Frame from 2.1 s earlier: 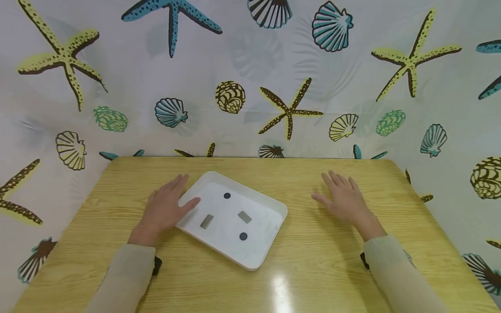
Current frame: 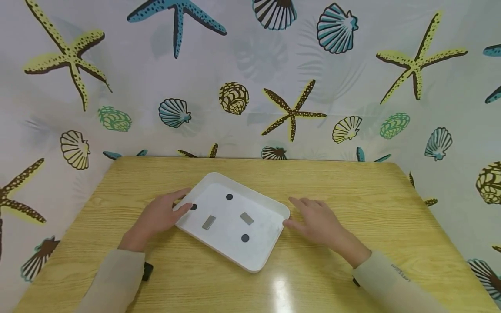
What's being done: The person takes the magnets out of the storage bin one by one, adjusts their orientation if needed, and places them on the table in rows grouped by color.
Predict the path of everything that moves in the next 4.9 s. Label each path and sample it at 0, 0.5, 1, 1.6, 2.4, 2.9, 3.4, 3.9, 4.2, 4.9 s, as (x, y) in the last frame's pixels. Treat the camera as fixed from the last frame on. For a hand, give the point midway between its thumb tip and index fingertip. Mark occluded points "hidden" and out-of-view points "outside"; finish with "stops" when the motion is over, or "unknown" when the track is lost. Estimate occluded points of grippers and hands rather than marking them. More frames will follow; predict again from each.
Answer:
silver rectangular magnet: (209, 223) (209, 223) (211, 224) (213, 227) stops
left hand: (184, 192) (185, 194) (186, 195) (187, 198) (188, 203) (187, 205) (182, 208) (180, 207) stops
right hand: (271, 205) (267, 210) (268, 208) (270, 205) (270, 199) (269, 195) (266, 192) (265, 190) (266, 190) (259, 188)

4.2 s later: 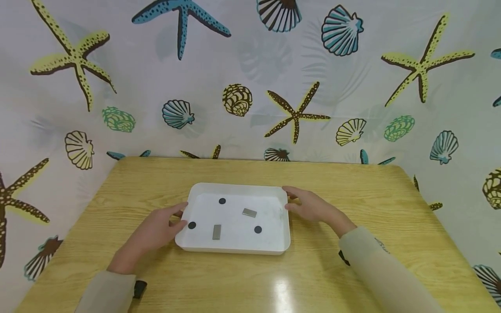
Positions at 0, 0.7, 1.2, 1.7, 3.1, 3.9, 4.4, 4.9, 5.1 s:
right hand: (268, 192) (262, 189) (255, 191) (247, 194) (234, 209) (235, 210) (235, 211) (237, 208) (238, 206)

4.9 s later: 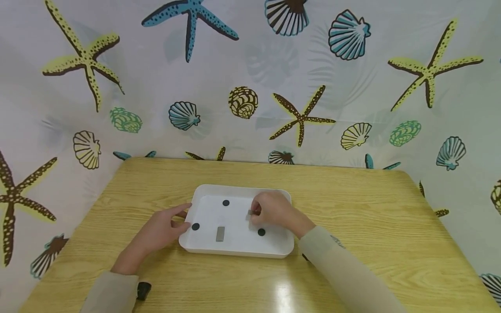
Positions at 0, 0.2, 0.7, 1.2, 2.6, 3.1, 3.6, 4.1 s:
silver rectangular magnet: (254, 213) (254, 211) (260, 206) (270, 204) (304, 209) stops
right hand: (241, 210) (242, 208) (248, 202) (256, 199) (286, 204) stops

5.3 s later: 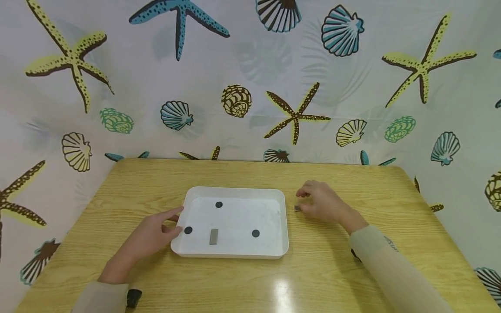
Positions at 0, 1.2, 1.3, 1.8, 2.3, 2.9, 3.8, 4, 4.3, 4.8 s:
silver rectangular magnet: (214, 237) (214, 237) (214, 237) (214, 237) (214, 237) (214, 237) (214, 237) (213, 237) (215, 238) (223, 230)
right hand: (280, 197) (260, 191) (258, 191) (240, 200) (223, 211) (210, 222) (203, 231) (203, 231) (206, 231) (214, 224)

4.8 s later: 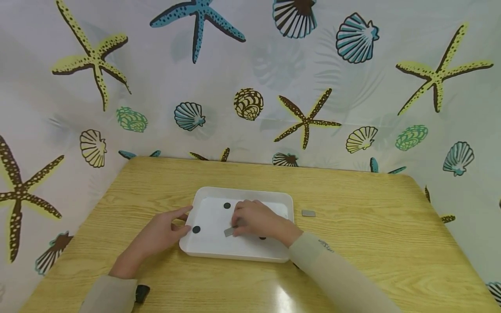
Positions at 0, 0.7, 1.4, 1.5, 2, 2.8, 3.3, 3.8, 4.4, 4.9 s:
silver rectangular magnet: (231, 231) (234, 225) (233, 228) (233, 228) (233, 229) (243, 213) (259, 208) (276, 203) (296, 203) (315, 205)
right hand: (222, 224) (226, 221) (225, 221) (225, 221) (226, 222) (236, 208) (250, 203) (266, 198) (284, 199) (301, 201)

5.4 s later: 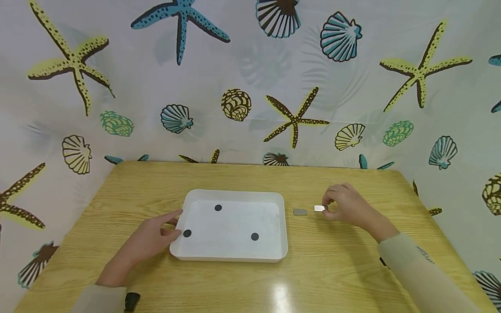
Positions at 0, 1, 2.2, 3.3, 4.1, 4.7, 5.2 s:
silver rectangular magnet: (321, 208) (333, 214) stops
right hand: (304, 204) (314, 210) (311, 205) (283, 202) (256, 215) (247, 226) (243, 230)

